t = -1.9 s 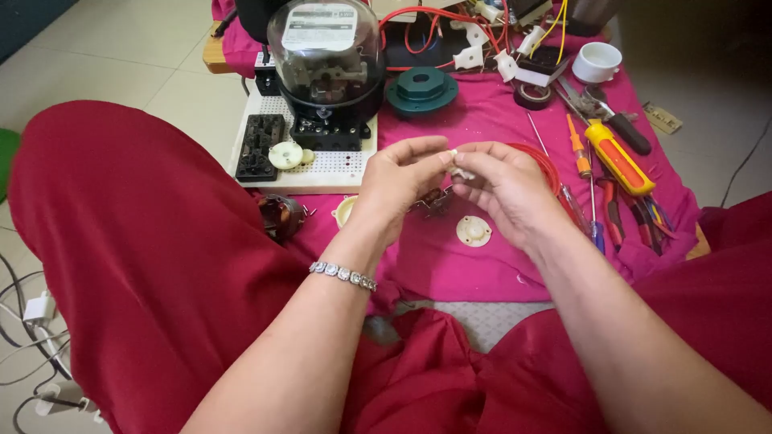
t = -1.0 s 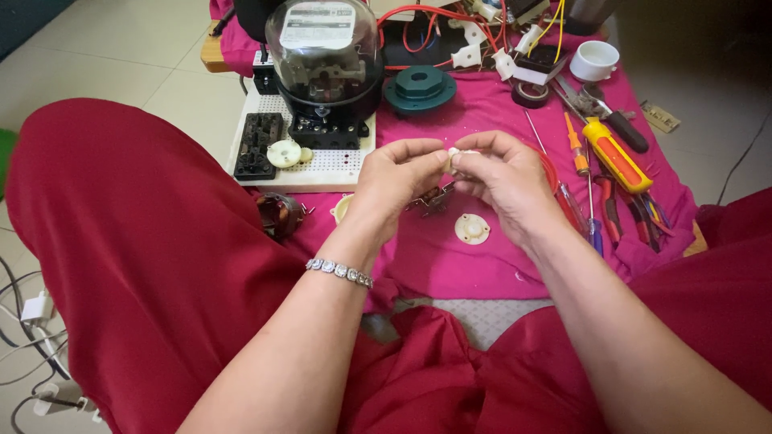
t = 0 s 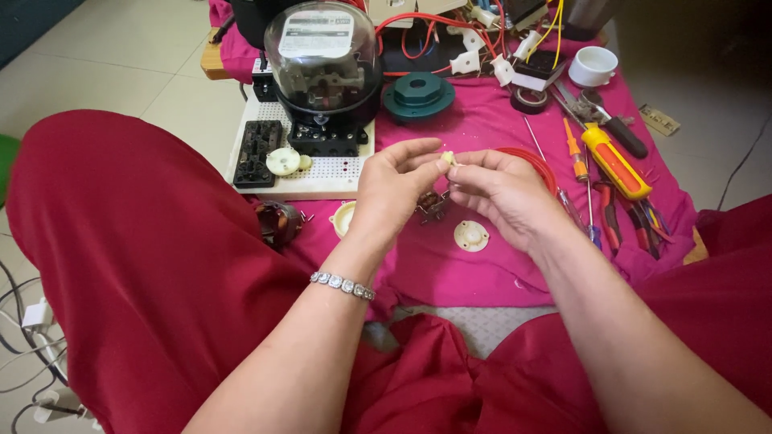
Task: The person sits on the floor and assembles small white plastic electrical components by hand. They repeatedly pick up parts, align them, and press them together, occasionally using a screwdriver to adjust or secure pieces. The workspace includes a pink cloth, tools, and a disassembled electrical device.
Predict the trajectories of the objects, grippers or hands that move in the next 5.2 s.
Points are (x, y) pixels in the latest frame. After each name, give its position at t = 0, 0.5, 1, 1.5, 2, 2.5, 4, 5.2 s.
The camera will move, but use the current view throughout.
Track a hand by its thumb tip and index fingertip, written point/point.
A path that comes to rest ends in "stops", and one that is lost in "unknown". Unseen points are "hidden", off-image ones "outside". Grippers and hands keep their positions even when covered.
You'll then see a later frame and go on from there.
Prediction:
white tissue wad: (457, 166) (468, 166) (467, 148) (458, 151) (456, 173) (487, 148) (479, 146) (478, 146)
small cream plastic gear: (448, 159) (455, 161) (445, 152) (448, 156) hidden hidden (479, 223) (479, 223)
cream plastic disc with small holes: (283, 160) (283, 160) (283, 160) (283, 160) (283, 160) (283, 160) (283, 157) (354, 166)
left hand: (447, 163)/(435, 142) (453, 174)/(455, 147) (440, 153)/(442, 137) (446, 154)/(444, 142) (450, 169)/(448, 151) (476, 227)/(489, 209) (286, 164)/(274, 144) (297, 165)/(286, 165)
right hand: (449, 171)/(452, 159) (467, 158)/(465, 164) (470, 145)/(469, 140) (458, 156)/(463, 150) (452, 169)/(456, 171) (485, 144)/(495, 149) (481, 145)/(488, 148) (480, 143)/(487, 147)

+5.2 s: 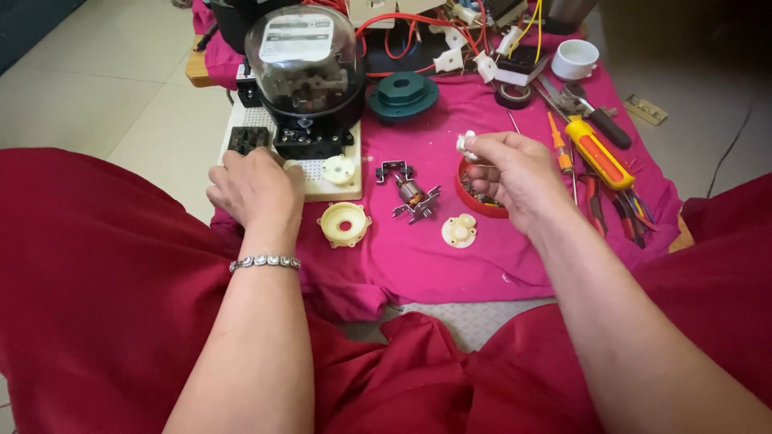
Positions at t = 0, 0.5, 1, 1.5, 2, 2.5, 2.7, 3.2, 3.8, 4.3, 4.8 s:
white tissue wad: (467, 145) (436, 147) (447, 144) (449, 156) (446, 151) (451, 150) (448, 148) (444, 152) (445, 157) (442, 153) (440, 150)
small cream plastic gear: hidden (402, 135) (436, 146) (435, 152) stops
left hand: (288, 169)/(277, 169) (405, 143)/(399, 131) (437, 156)/(434, 137) (440, 156)/(436, 141) (434, 152)/(427, 141) (433, 153)/(434, 156) (442, 158)/(437, 147) (436, 156)/(432, 151) (435, 159)/(434, 145) (435, 161)/(426, 142) (434, 157)/(427, 150)
right hand: (469, 141)/(476, 145) (436, 144)/(441, 138) (446, 147)/(451, 145) (442, 154)/(446, 154) (437, 166)/(439, 145) (447, 158)/(450, 145) (450, 157)/(454, 149) (442, 156)/(448, 155) (443, 158)/(447, 158) (438, 165)/(445, 153) (445, 159)/(446, 152)

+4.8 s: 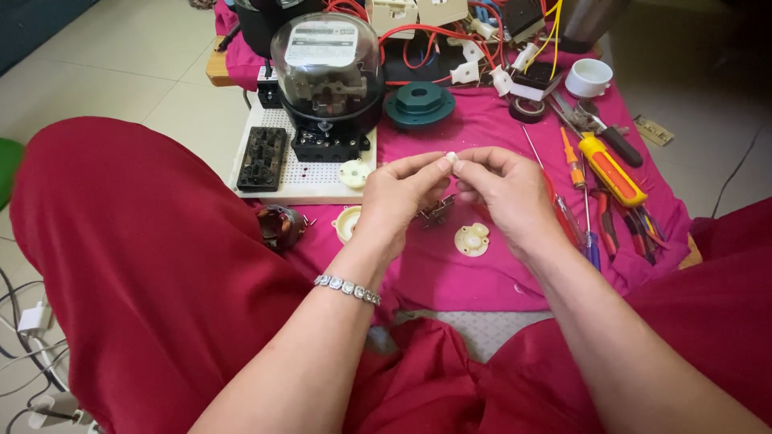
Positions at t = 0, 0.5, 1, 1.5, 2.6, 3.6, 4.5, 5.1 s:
white tissue wad: (452, 158) (462, 178) (462, 175) (457, 169) (463, 185) (515, 148) (483, 159) (457, 156)
small cream plastic gear: (450, 163) (454, 166) (452, 165) (450, 163) (453, 171) (463, 235) (460, 240) (460, 240)
round cream plastic housing with center hole: (350, 224) (350, 224) (350, 224) (350, 224) (350, 224) (350, 224) (350, 224) (368, 191)
left hand: (447, 164)/(439, 157) (449, 172)/(447, 156) (456, 175)/(445, 155) (449, 175)/(444, 151) (448, 177)/(452, 150) (462, 225)/(471, 214) (353, 192)/(354, 193) (359, 188)/(350, 188)
right hand: (457, 167)/(458, 160) (459, 167)/(457, 168) (456, 162)/(461, 162) (453, 168)/(455, 166) (459, 173)/(459, 183) (519, 141)/(517, 152) (486, 149)/(485, 161) (461, 151)/(459, 156)

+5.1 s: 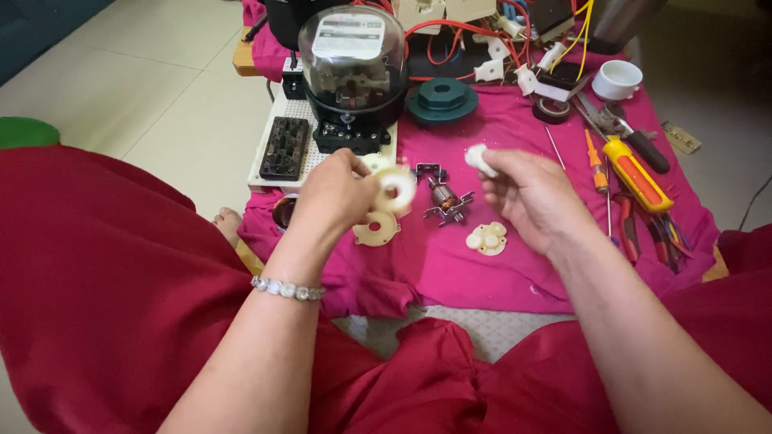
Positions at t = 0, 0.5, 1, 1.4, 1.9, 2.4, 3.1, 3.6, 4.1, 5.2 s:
white tissue wad: (479, 158) (479, 164) (466, 170) (487, 155) hidden hidden (487, 169) (489, 160) (492, 151) (493, 151)
round cream plastic housing with center hole: (392, 189) (475, 172) (482, 158) (491, 169) (483, 155) (488, 162) (482, 163) (479, 158) (487, 154) (484, 166)
left hand: (380, 186)/(370, 185) (477, 170)/(464, 162) (463, 140)/(468, 144) (474, 149)/(479, 150) (469, 146)/(467, 138) (479, 153)/(476, 146) (474, 154)/(468, 146) (479, 163)/(468, 146) (484, 155)/(477, 141) (484, 159)/(473, 154)
right hand: (483, 153)/(481, 158) (487, 166)/(489, 162) (475, 175)/(470, 172) (495, 157)/(499, 155) (482, 175)/(482, 172) (498, 161)/(506, 165) (495, 169)/(496, 155) (482, 188)/(482, 171) (490, 160)/(482, 154) (488, 166)/(486, 159)

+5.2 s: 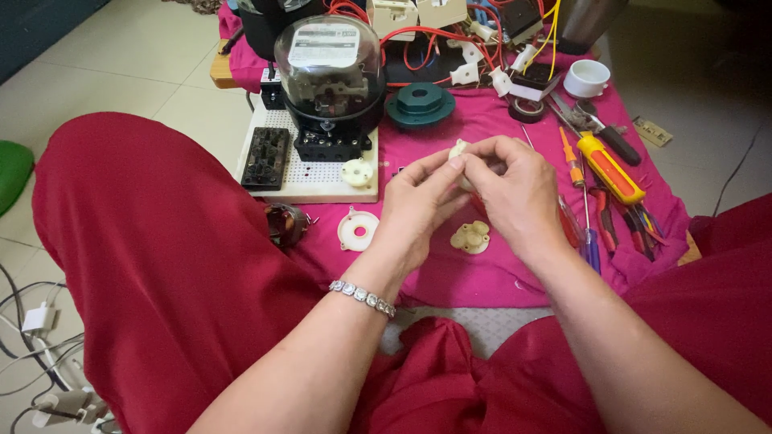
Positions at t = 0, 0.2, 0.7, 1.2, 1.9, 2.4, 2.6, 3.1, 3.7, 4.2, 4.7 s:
left hand: (461, 159)/(452, 154) (471, 163)/(457, 151) (456, 155)/(450, 154) (470, 173)/(455, 151) (474, 163)/(465, 142) (480, 167)/(460, 132) (463, 158)/(447, 134) (467, 157)/(459, 152) (464, 156)/(456, 148) (475, 179)/(461, 144) (464, 164)/(451, 143)
right hand: (466, 165)/(465, 159) (476, 166)/(477, 163) (472, 172)/(464, 157) (480, 181)/(472, 174) (477, 158)/(473, 164) (486, 175)/(475, 169) (479, 177)/(466, 165) (473, 162)/(475, 152) (475, 171)/(468, 155) (474, 181)/(473, 187) (467, 178)/(462, 162)

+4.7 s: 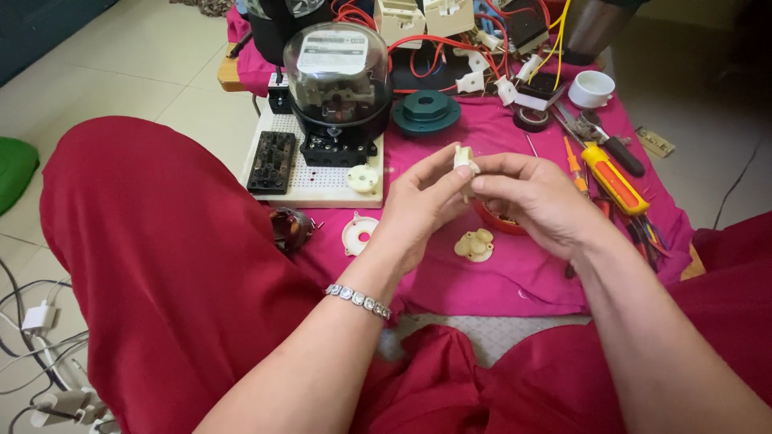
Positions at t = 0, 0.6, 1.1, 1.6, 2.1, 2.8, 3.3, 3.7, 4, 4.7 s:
white tissue wad: (474, 168) (481, 157) hidden hidden hidden (473, 163) (479, 153) (456, 180) (462, 154) (457, 163)
round cream plastic housing with center hole: (463, 168) (475, 177) (464, 170) (471, 170) (471, 176) (471, 181) (454, 176) (437, 174) (457, 185) (445, 175)
left hand: (468, 169)/(454, 148) (476, 167)/(466, 154) (468, 170)/(456, 146) (474, 179)/(462, 149) (474, 176)/(464, 153) (466, 174)/(459, 162) (428, 153)/(442, 148) (401, 137)/(449, 146) (430, 150)/(463, 171) (410, 140)/(457, 161)
right hand: (470, 183)/(465, 167) (481, 167)/(485, 161) (478, 183)/(474, 185) (477, 186)/(475, 187) (479, 175)/(481, 170) (474, 172)/(478, 171) (482, 158)/(484, 156) (463, 184)/(464, 179) (468, 164)/(467, 156) (460, 168)/(462, 167)

